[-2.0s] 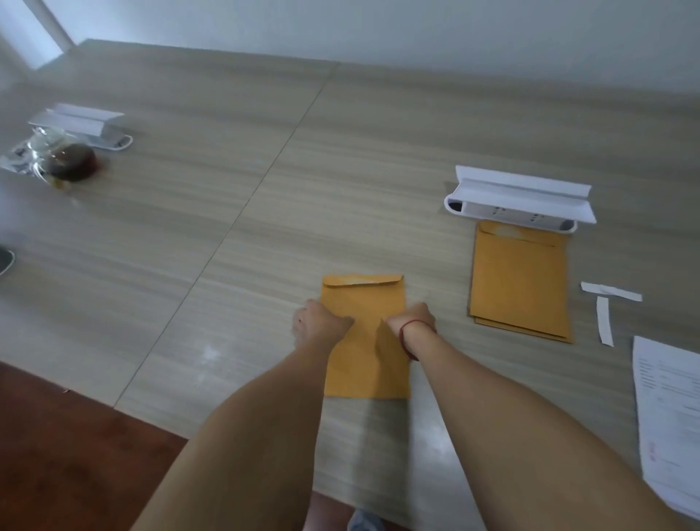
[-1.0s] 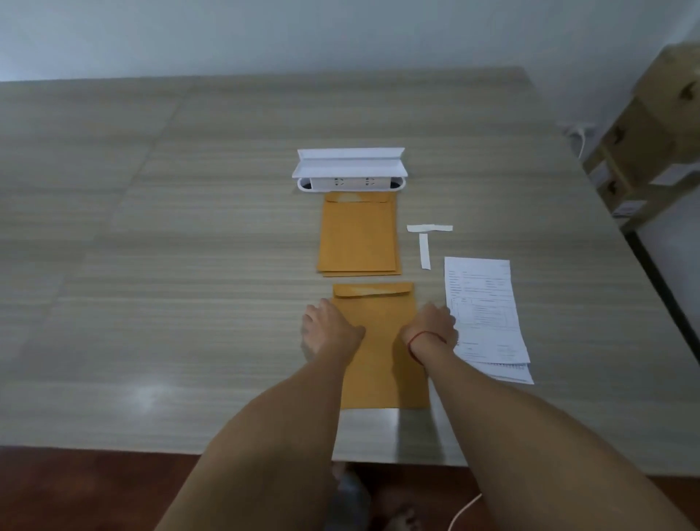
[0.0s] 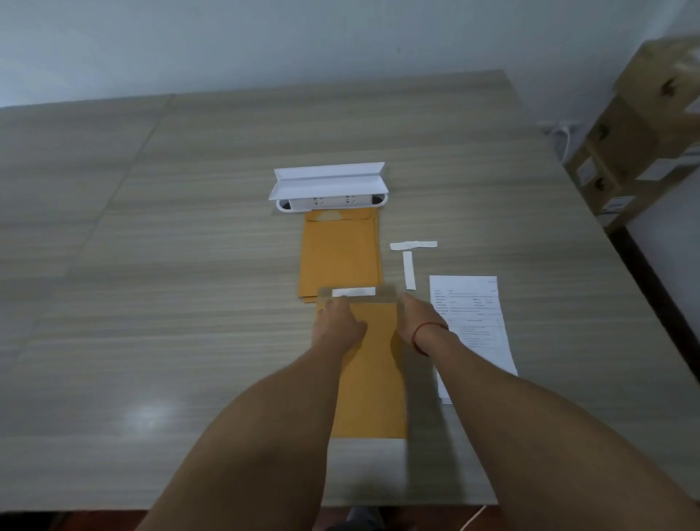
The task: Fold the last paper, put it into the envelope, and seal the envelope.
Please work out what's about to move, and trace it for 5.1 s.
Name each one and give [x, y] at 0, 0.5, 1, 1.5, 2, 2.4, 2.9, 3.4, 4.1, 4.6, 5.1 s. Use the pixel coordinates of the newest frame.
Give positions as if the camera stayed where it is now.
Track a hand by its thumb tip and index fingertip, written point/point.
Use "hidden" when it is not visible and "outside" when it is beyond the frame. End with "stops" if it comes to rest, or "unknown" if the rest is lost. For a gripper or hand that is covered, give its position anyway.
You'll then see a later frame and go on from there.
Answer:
yellow manila envelope: [366, 367] [357, 358] [357, 358] [357, 358] [357, 358] [350, 358] [345, 362] [348, 367] [349, 366] [356, 364] [352, 355]
folded printed white paper: [471, 325] [467, 339] [456, 350] [405, 319] [390, 261] [384, 243] [374, 247] [386, 243] [382, 247] [379, 249] [371, 255]
left hand: [362, 322]/[347, 304] [450, 338]/[442, 344] [447, 341]/[436, 338] [387, 307]/[381, 302] [332, 309]/[331, 299] [355, 321]/[344, 300] [357, 328]/[352, 303] [355, 330]/[352, 306] [353, 333]/[350, 308] [360, 314]/[362, 306] [347, 298]/[348, 299]
right hand: [411, 320]/[400, 298] [487, 349]/[507, 346] [476, 360]/[485, 354] [429, 331]/[424, 331] [410, 278]/[408, 273] [401, 260]/[400, 254] [386, 266]/[386, 259] [396, 264]/[396, 259] [393, 270]/[394, 265] [393, 264]/[391, 262] [384, 272]/[382, 268]

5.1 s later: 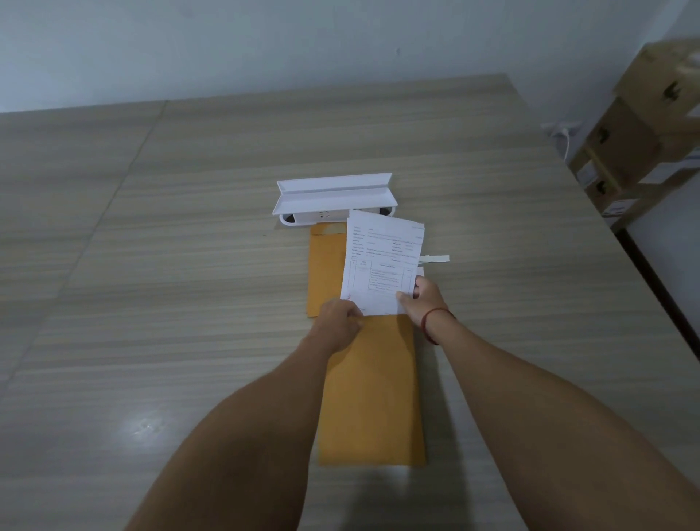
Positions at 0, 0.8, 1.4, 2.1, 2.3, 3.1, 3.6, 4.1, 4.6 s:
folded printed white paper: [381, 272] [369, 287] [366, 296] [372, 308] [372, 312] hidden hidden hidden hidden
white adhesive backing strip: [360, 313] [360, 313] [360, 313] [360, 313] [360, 313] [360, 313] [357, 317] [355, 318] [425, 296]
left hand: [358, 320]/[359, 320] [359, 319]/[362, 318] [357, 317]/[360, 315] [359, 314]/[358, 309] [357, 311]/[357, 308] [357, 337]/[337, 316] stops
right hand: [397, 292]/[394, 287] [396, 275]/[395, 276] [391, 303]/[395, 301] [392, 305]/[387, 306] [394, 307]/[384, 311] [380, 320]/[385, 310] [373, 315]/[376, 312] [372, 317]/[377, 318] [442, 315]/[444, 311]

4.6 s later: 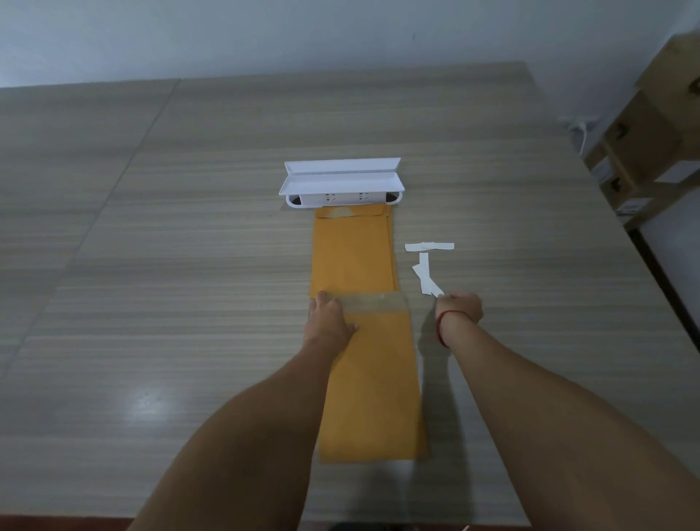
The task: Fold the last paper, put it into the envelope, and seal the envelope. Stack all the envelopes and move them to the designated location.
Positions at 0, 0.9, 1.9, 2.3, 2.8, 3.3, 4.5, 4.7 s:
yellow manila envelope: [369, 380] [373, 391] [367, 389] [368, 395] [369, 375] [353, 272] [344, 261] [340, 258]
stack of yellow manila envelopes: [353, 250] [353, 250] [353, 250] [353, 250] [353, 250] [353, 250] [345, 264] [341, 260]
left hand: [357, 321]/[337, 302] [359, 355]/[365, 331] [359, 368]/[316, 337] [358, 382]/[305, 363] [363, 351]/[314, 353] [340, 244]/[310, 267] [334, 253]/[297, 247] [329, 254]/[292, 251]
right hand: [444, 301]/[446, 298] [392, 353]/[372, 335] [403, 362]/[406, 337] [391, 374]/[413, 357] [391, 354]/[405, 338] [376, 256]/[392, 249] [349, 264]/[377, 249] [356, 260]/[380, 243]

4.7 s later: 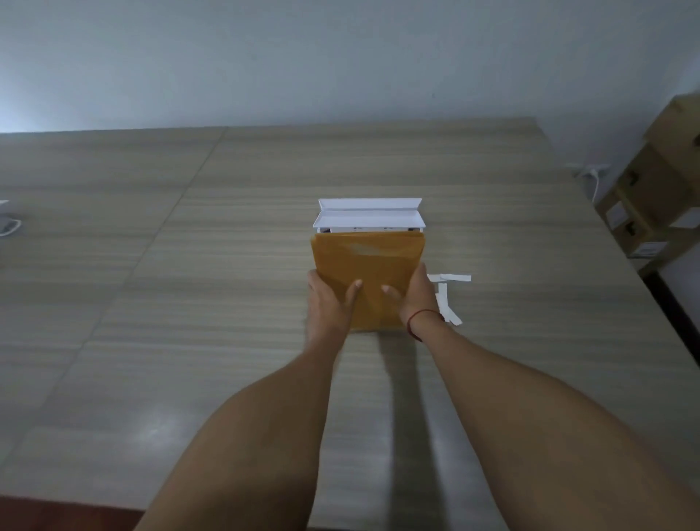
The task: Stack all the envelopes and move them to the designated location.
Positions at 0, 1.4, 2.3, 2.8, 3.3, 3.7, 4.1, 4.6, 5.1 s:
yellow manila envelope: [370, 281] [426, 290] hidden hidden hidden hidden hidden hidden hidden
stack of yellow manila envelopes: [370, 284] [425, 292] hidden hidden hidden hidden hidden hidden hidden
left hand: [360, 278]/[328, 274] [419, 276]/[377, 262] unknown
right hand: [383, 285]/[405, 270] [445, 294]/[468, 275] unknown

